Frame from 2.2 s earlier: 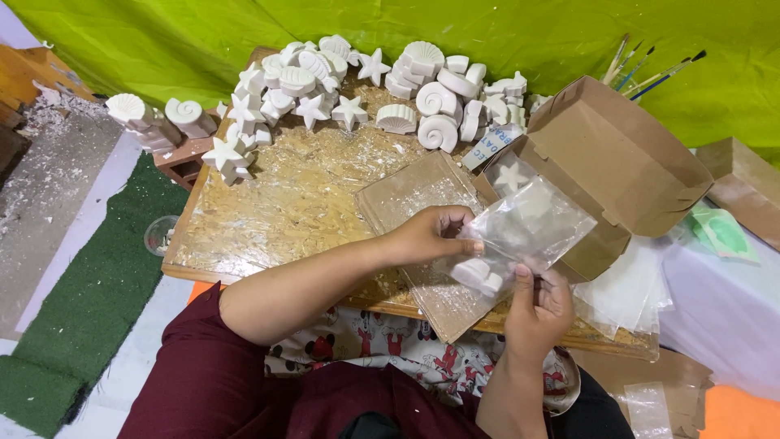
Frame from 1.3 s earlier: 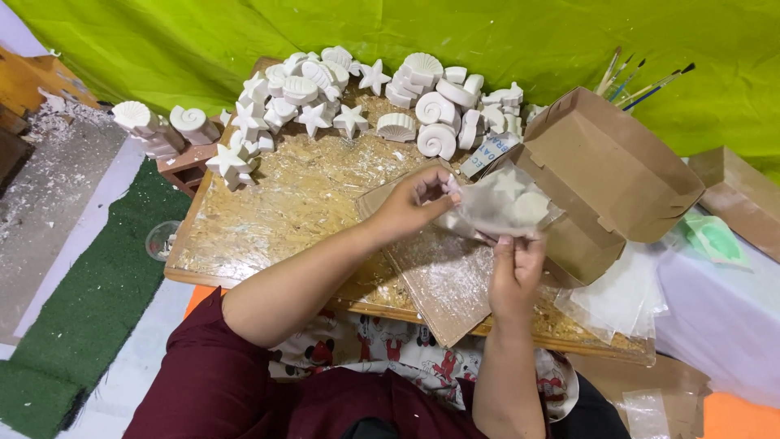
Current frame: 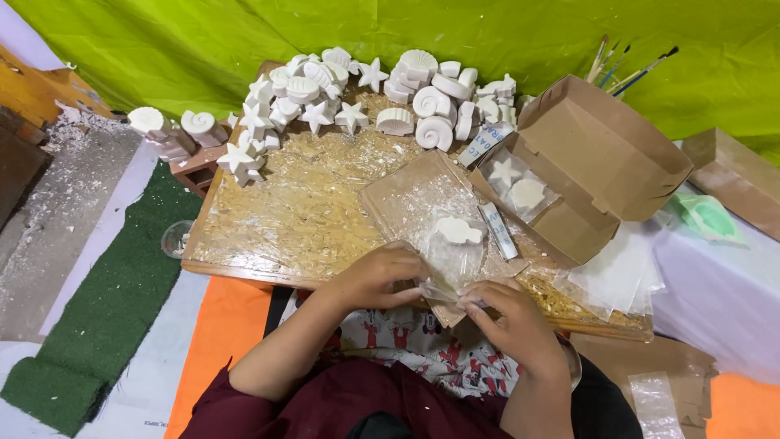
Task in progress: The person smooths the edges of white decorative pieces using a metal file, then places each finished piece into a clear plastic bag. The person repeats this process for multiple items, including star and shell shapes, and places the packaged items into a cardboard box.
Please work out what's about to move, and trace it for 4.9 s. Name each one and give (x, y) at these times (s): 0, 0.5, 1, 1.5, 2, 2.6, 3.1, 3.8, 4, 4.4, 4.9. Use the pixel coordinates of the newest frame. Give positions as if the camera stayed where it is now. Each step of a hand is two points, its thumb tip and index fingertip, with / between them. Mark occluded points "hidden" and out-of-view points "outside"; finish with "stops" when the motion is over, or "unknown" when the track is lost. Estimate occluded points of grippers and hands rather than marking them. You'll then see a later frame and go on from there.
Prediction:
clear plastic bag: (452, 259) (451, 253) (453, 254) (452, 249) (453, 245) (448, 253) (432, 250) (447, 253) (447, 255) (460, 248) (556, 218)
white turtle-shaped piece: (457, 230) (457, 229) (457, 231) (457, 231) (454, 238) (448, 251) (431, 247) (445, 251) (447, 255) (457, 249) (555, 222)
left hand: (425, 293)/(437, 284) (428, 274)/(430, 247) (416, 283)/(437, 260) (421, 255)/(425, 254) (419, 260)/(421, 254) (415, 259)/(425, 232) (424, 263)/(422, 233) (420, 252)/(424, 249) (420, 253)/(422, 249) (415, 248)/(417, 239) (419, 254)/(420, 243)
right hand: (465, 311)/(458, 301) (471, 277)/(472, 275) (468, 265)/(481, 256) (441, 273)/(456, 251) (460, 265)/(451, 264) (466, 261)/(472, 250) (429, 275)/(430, 251) (447, 270)/(452, 250) (451, 275)/(458, 258) (473, 264)/(504, 248) (571, 210)/(587, 206)

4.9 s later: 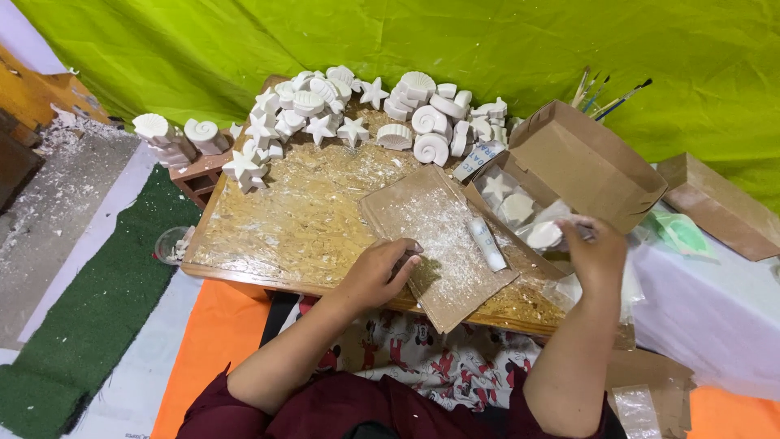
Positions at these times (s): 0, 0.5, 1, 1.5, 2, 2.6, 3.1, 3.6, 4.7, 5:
left hand: (418, 260)/(420, 250) (422, 268)/(423, 256) (422, 267)/(420, 255) (422, 266)/(421, 252) (425, 269)/(426, 259) (362, 141)/(340, 100) (388, 162)/(376, 119) (417, 153)/(414, 113) (483, 124)/(482, 134) (487, 118)/(494, 116)
right hand: (559, 223)/(572, 220) (545, 224)/(554, 221) (564, 237)/(574, 224) (485, 269)/(494, 256) (467, 270)/(474, 258) (465, 271)/(469, 261) (464, 270)/(469, 261) (468, 273)/(469, 255) (477, 267)/(475, 262) (478, 266)/(476, 261)

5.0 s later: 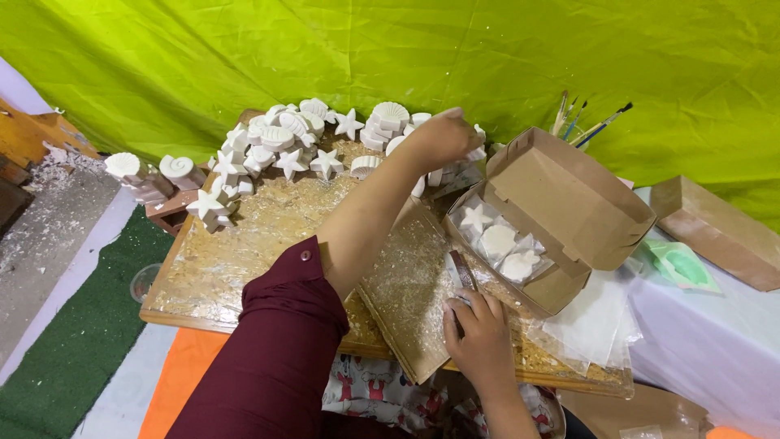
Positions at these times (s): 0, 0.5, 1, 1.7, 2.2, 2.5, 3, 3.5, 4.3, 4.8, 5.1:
flat metal file: (462, 274) (462, 274) (461, 288) (490, 287) (445, 290) (468, 281) (468, 282) (465, 289) (470, 285) (458, 287) (472, 285)
white dolphin-shaped piece: (475, 137) (436, 181) (423, 250) (436, 264) (443, 263) (437, 278) (435, 276) (437, 280) (438, 287) stops
left hand: (459, 150)/(466, 148) (423, 165)/(441, 170) (428, 227)/(453, 239) (429, 232)/(452, 255) (416, 224)/(459, 248) (417, 227)/(452, 252) (408, 221)/(452, 254) (411, 223)/(460, 263) (420, 228)/(455, 267) (424, 231)/(456, 268) (426, 232)/(452, 271)
right hand: (447, 311)/(446, 305) (449, 310)/(454, 290) (450, 310)/(460, 283) (491, 312)/(499, 285) (443, 307)/(440, 284) (467, 300)/(459, 279) (467, 299)/(460, 280) (460, 304)/(455, 289) (468, 300)/(462, 284) (455, 305)/(447, 286) (470, 301)/(466, 284)

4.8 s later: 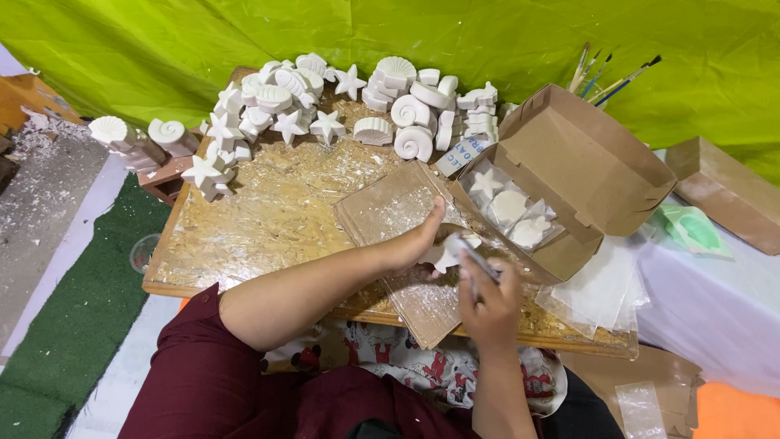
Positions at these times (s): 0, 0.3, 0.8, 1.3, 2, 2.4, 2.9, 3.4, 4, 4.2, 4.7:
flat metal file: (470, 256) (486, 254) (483, 255) (480, 255) (463, 259) (464, 259) (480, 251) (461, 260) (471, 258) (464, 259) (450, 263)
white dolphin-shaped piece: (448, 255) (453, 256) (450, 256) (446, 252) (454, 243) (453, 242) (448, 253) (456, 243) (449, 249) (449, 246) (456, 241)
left hand: (438, 199)/(469, 237) (438, 200)/(463, 240) (431, 197)/(468, 243) (425, 193)/(466, 231) stops
right hand: (469, 274)/(462, 256) (486, 271)/(482, 253) (485, 271)/(480, 255) (481, 276)/(472, 258) (460, 273)/(450, 256) (461, 276)/(452, 258) (478, 271)/(474, 250) (453, 276)/(449, 261) (469, 275)/(463, 255) (453, 276)/(449, 260) (453, 280)/(445, 266)

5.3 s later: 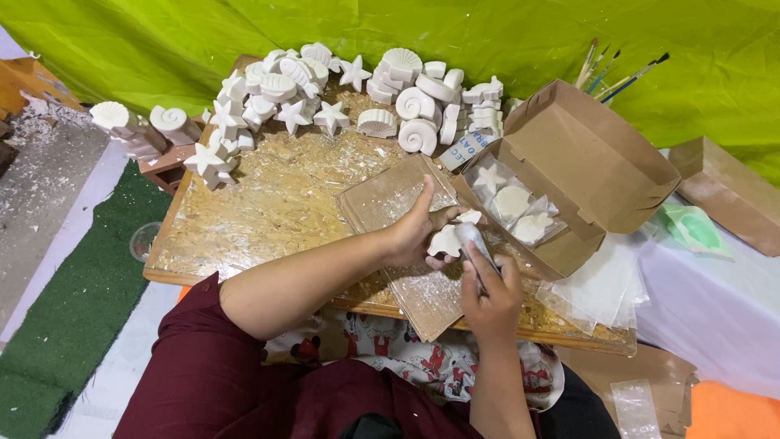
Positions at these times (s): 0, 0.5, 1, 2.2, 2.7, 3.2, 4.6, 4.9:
flat metal file: (477, 249) (453, 256) (450, 259) (454, 255) (454, 254) (465, 251) (468, 253) (484, 248)
left hand: (424, 175)/(477, 223) (413, 177)/(469, 217) (412, 176)/(465, 214) (418, 175)/(467, 217) (419, 175)/(468, 218) (421, 178)/(470, 219) (432, 181)/(477, 227) (439, 184)/(478, 235)
right hand: (472, 267)/(468, 247) (452, 276)/(446, 259) (453, 277)/(444, 262) (453, 274)/(449, 257) (453, 273)/(448, 255) (463, 269)/(458, 251) (463, 270)/(457, 254) (481, 266)/(477, 247)

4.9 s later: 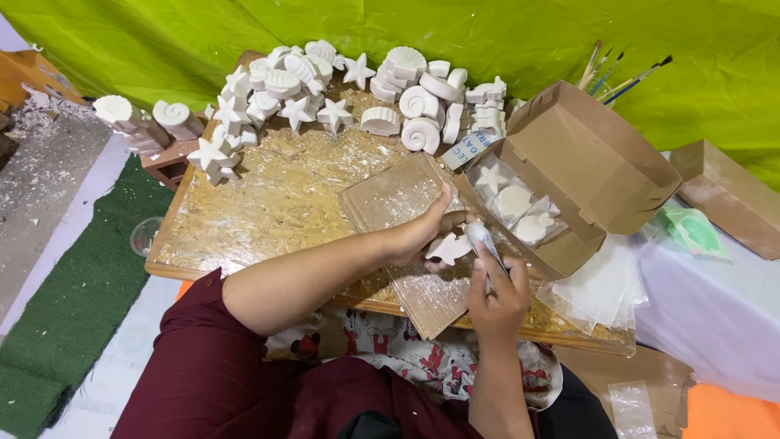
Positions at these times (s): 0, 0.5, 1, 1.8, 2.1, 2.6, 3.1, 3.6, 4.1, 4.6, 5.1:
flat metal file: (485, 248) (475, 252) (470, 251) (511, 249) (498, 251) (473, 255) (483, 250) (504, 252) (484, 256) (468, 260) (455, 266)
white dolphin-shaped piece: (451, 248) (448, 247) (446, 249) (453, 226) (451, 229) (446, 243) (447, 245) (453, 222) (451, 228) (448, 243) (457, 243)
left hand: (442, 183)/(480, 235) (445, 187)/(479, 234) (443, 188)/(475, 235) (460, 219)/(473, 205) (461, 227)/(476, 211) (467, 195)/(474, 220) (445, 189)/(476, 233) (455, 191)/(468, 203) (456, 196)/(473, 214) (452, 188)/(476, 223) (447, 194)/(470, 243)
right hand: (483, 266)/(478, 247) (471, 270)/(466, 255) (467, 267)/(465, 250) (506, 268)/(508, 249) (492, 269)/(495, 250) (470, 269)/(467, 254) (481, 269)/(477, 254) (497, 270)/(500, 252) (481, 273)/(479, 255) (464, 276)/(461, 263) (457, 280)/(449, 268)

